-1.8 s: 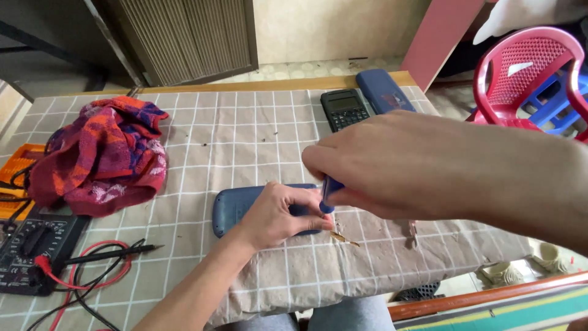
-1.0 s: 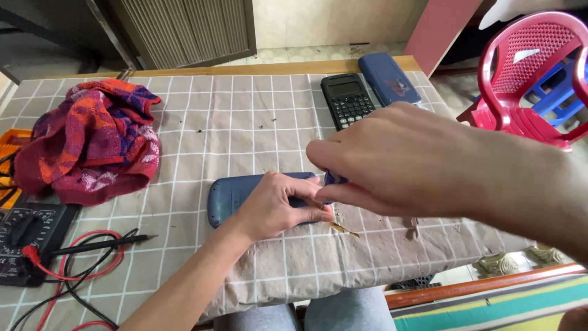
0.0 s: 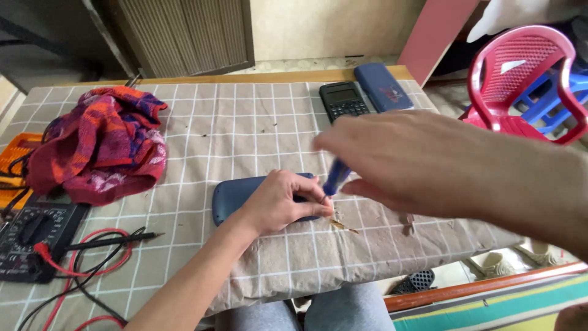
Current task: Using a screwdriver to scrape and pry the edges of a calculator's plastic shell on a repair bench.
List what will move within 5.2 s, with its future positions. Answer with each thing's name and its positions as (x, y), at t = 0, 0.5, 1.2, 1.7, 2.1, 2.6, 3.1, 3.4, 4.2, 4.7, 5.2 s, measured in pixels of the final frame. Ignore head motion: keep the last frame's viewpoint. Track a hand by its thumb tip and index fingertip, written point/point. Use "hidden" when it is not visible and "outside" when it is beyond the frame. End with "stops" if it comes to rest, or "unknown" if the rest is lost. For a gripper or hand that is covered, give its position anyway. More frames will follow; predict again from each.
blue-handled screwdriver: (335, 178) (331, 180) (329, 187) (333, 182) (337, 178) (338, 192) (349, 180) (341, 181) (335, 176) (330, 189) (342, 173)
right hand: (340, 194)/(343, 165) (332, 183)/(342, 167) (355, 177)/(352, 178) (353, 195)/(351, 177) (332, 189)/(354, 174) (384, 193)/(346, 191) (371, 203)/(340, 176) (382, 183)/(360, 172) (368, 181)/(346, 175) (331, 179)/(357, 170) (329, 187)/(351, 165)

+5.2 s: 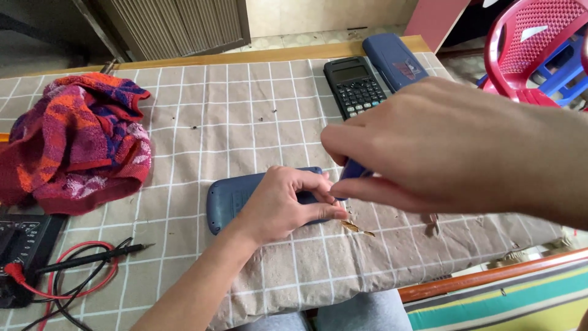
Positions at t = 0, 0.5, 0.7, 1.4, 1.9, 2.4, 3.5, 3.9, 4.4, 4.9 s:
blue-handled screwdriver: (353, 175) (358, 173) (391, 144) (327, 104) (287, 95) (281, 108) (223, 182) (235, 184) (251, 188) (250, 188)
left hand: (347, 214)/(340, 210) (346, 215)/(340, 211) (347, 224)/(342, 207) (328, 204)/(322, 214) (336, 202)/(332, 212) (233, 226)/(242, 209) (234, 226)/(234, 207) (269, 241)/(240, 207) stops
right hand: (337, 193)/(364, 163) (341, 200)/(387, 173) (380, 137)/(430, 129) (315, 106)/(308, 115) (263, 106)/(259, 111) (257, 116)/(258, 122) (192, 187)/(194, 186) (204, 193)/(193, 188) (227, 196)/(198, 191) (223, 196)/(199, 189)

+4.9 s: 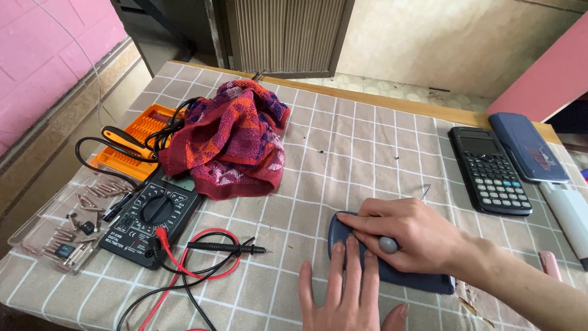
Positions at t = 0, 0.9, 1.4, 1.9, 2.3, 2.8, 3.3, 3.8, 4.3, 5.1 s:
blue-handled screwdriver: (393, 237) (395, 242) (394, 242) (399, 246) (458, 159) (400, 175) (391, 176) (379, 179) (385, 193) (391, 184)
left hand: (407, 301)/(370, 249) (406, 300)/(370, 249) (406, 300)/(370, 250) (406, 301)/(369, 250) (406, 300)/(368, 251) (416, 305)/(369, 252) (418, 307)/(370, 252) (420, 308)/(368, 250) (364, 236)/(353, 228) (369, 209)/(360, 220)
right hand: (362, 235)/(336, 218) (364, 236)/(339, 218) (367, 236)/(337, 220) (376, 237)/(343, 221) (466, 117)/(443, 140) (403, 141)/(404, 170) (391, 141)/(401, 170) (349, 166)/(368, 166) (386, 199)/(398, 174) (402, 202)/(386, 153)

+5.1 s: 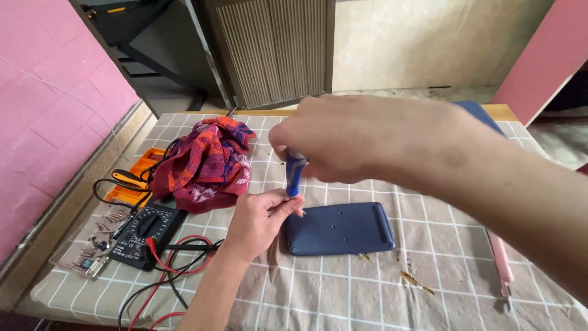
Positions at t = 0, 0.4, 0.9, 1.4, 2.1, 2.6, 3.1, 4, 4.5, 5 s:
blue-handled screwdriver: (294, 175) (268, 187) (274, 196) (278, 189) (281, 174) (261, 185) (268, 189) (287, 191) (276, 186) (281, 175)
left hand: (301, 199)/(300, 211) (292, 204)/(296, 212) (298, 218)/(299, 206) (305, 237)/(297, 199) (306, 235)/(291, 197) (308, 236)/(296, 200) (307, 236)/(293, 202) (309, 240)/(292, 197) (308, 239)/(293, 199) (311, 238)/(295, 192)
right hand: (301, 187)/(290, 153) (277, 185)/(274, 168) (277, 170)/(292, 174) (262, 180)/(273, 157) (290, 176)/(286, 158) (253, 188)/(250, 173) (255, 191)/(266, 160) (275, 178)/(293, 164) (281, 194)/(274, 183) (287, 180)/(298, 175)

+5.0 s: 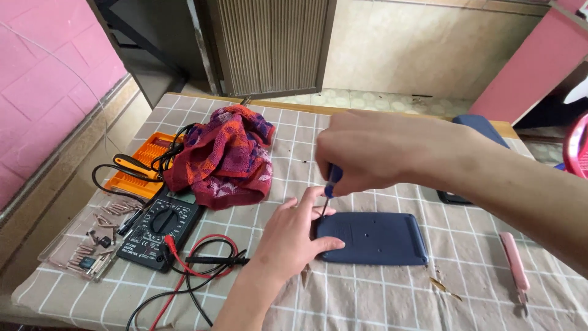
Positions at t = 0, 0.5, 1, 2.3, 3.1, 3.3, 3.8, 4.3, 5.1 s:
blue-handled screwdriver: (333, 182) (333, 194) (321, 188) (385, 176) (411, 162) (400, 166) (386, 163) (372, 170) (375, 173)
blue calculator with plastic back shell: (370, 238) (369, 240) (371, 241) (383, 221) (411, 222) stops
left hand: (342, 246)/(325, 197) (343, 251)/(328, 196) (346, 249)/(323, 215) (354, 266)/(342, 206) (380, 252)/(369, 203) (379, 251)/(378, 198) (378, 249)/(378, 198) (380, 249)/(367, 204) (377, 249)/(378, 199)
right hand: (340, 189)/(349, 184) (346, 190)/(342, 185) (315, 197)/(331, 182) (383, 184)/(380, 167) (402, 166)/(406, 161) (391, 155)/(411, 161) (401, 161)/(384, 156) (376, 174)/(383, 168) (393, 158)/(378, 161)

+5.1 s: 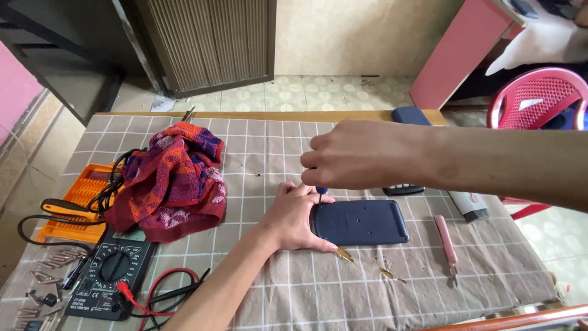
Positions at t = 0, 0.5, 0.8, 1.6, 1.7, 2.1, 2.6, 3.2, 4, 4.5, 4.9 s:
blue-handled screwdriver: (322, 189) (335, 187) (342, 186) (330, 183) (325, 183) (333, 189) (331, 182) (331, 189) (374, 140) (399, 112) (324, 161)
left hand: (333, 253)/(332, 202) (334, 253)/(328, 206) (332, 254)/(331, 204) (333, 253)/(331, 204) (336, 251)/(331, 203) (336, 253)/(334, 202) (336, 253)/(331, 203) (336, 253)/(331, 205) (336, 254)/(333, 206) (336, 252)/(333, 187) (336, 246)/(324, 196)
right hand: (336, 173)/(323, 177) (317, 185)/(334, 177) (349, 184)/(349, 168) (327, 188)/(337, 175) (336, 185)/(324, 172) (331, 179)/(357, 175) (333, 187)/(336, 193) (327, 165)/(359, 178) (346, 186)/(351, 186) (375, 118)/(400, 142) (323, 169)/(325, 164)

